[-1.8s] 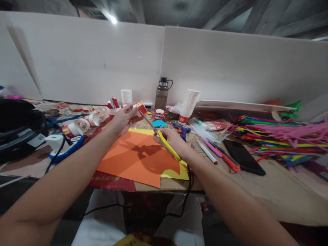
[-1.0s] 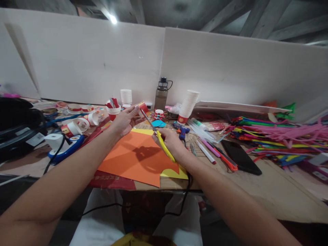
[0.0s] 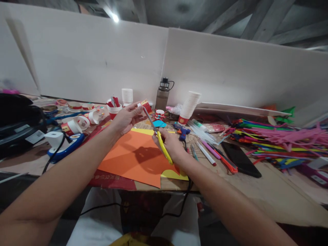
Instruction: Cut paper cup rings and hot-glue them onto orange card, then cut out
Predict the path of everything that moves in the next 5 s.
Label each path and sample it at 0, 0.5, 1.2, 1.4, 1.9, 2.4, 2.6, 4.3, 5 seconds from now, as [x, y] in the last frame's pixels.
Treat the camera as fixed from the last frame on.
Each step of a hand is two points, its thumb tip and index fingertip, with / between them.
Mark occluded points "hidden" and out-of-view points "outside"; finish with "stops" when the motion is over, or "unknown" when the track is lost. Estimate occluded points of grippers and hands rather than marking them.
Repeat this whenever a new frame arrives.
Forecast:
left hand: [144, 106]/[146, 103] [146, 108]/[147, 102] [147, 108]/[148, 103] [147, 109]/[148, 103] [149, 111]/[150, 105] [148, 107]/[149, 104] [150, 110]/[151, 105] stops

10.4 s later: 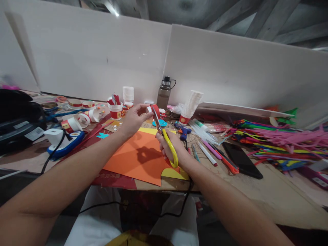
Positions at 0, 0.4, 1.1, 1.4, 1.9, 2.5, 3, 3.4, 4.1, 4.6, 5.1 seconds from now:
paper cup with white base: [150, 109] [150, 110] [148, 109] [150, 110] [150, 109] [150, 108] [151, 110] [150, 110] [148, 114] [148, 115] [139, 117]
red and white paper cup ring: hidden hidden hidden hidden hidden hidden hidden hidden [155, 114] [155, 115] [143, 138]
left hand: [154, 114]/[152, 108] [153, 113]/[152, 106] [154, 111]/[152, 106] [155, 112]/[153, 107] [154, 111]/[152, 106] [156, 110]/[154, 107] [155, 112]/[154, 108] [153, 114]/[152, 109] [151, 118]/[151, 110] [152, 120]/[150, 110] [137, 111]/[142, 111]

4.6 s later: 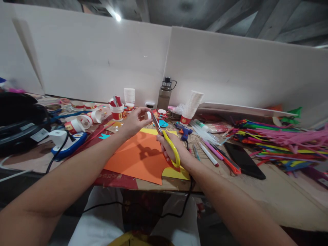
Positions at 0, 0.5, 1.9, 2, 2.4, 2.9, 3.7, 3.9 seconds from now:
paper cup with white base: [149, 115] [140, 117] [150, 115] [150, 115] [150, 115] stops
red and white paper cup ring: [156, 115] [144, 138] stops
left hand: [152, 121]/[151, 111] [138, 112]/[143, 112] [155, 122]/[148, 109] [155, 122]/[149, 109] [154, 120]/[149, 109] [150, 116]/[149, 110] [147, 113]/[149, 110] [146, 110]/[149, 111]
right hand: [153, 134]/[157, 140] [158, 132]/[161, 134] [161, 133]/[163, 128] [161, 133]/[163, 128] [162, 133]/[163, 128] [163, 133]/[163, 129] stops

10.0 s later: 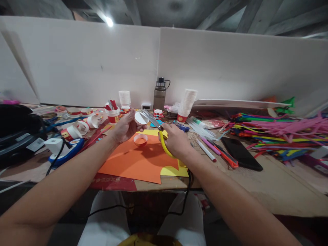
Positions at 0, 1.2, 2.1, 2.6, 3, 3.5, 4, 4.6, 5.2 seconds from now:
yellow-handled scissors: [160, 131] [160, 132] [159, 132] [167, 129] [168, 127] [168, 126] [177, 120] [193, 114] [193, 114]
paper cup with white base: [141, 118] [139, 117] [137, 118] [139, 113] [138, 115] [134, 117] [125, 133] stops
left hand: [136, 107]/[144, 114] [131, 103]/[143, 116] [132, 104]/[141, 115] [134, 106]/[141, 110] [143, 122]/[139, 109] [138, 122]/[138, 113] [133, 119]/[134, 118] unknown
right hand: [161, 134]/[161, 128] [161, 135]/[160, 130] [161, 135]/[159, 132] [161, 129]/[164, 132] [160, 126]/[162, 129] [160, 129]/[161, 127] [169, 119]/[170, 121] [185, 110]/[186, 115] [186, 108]/[186, 114]

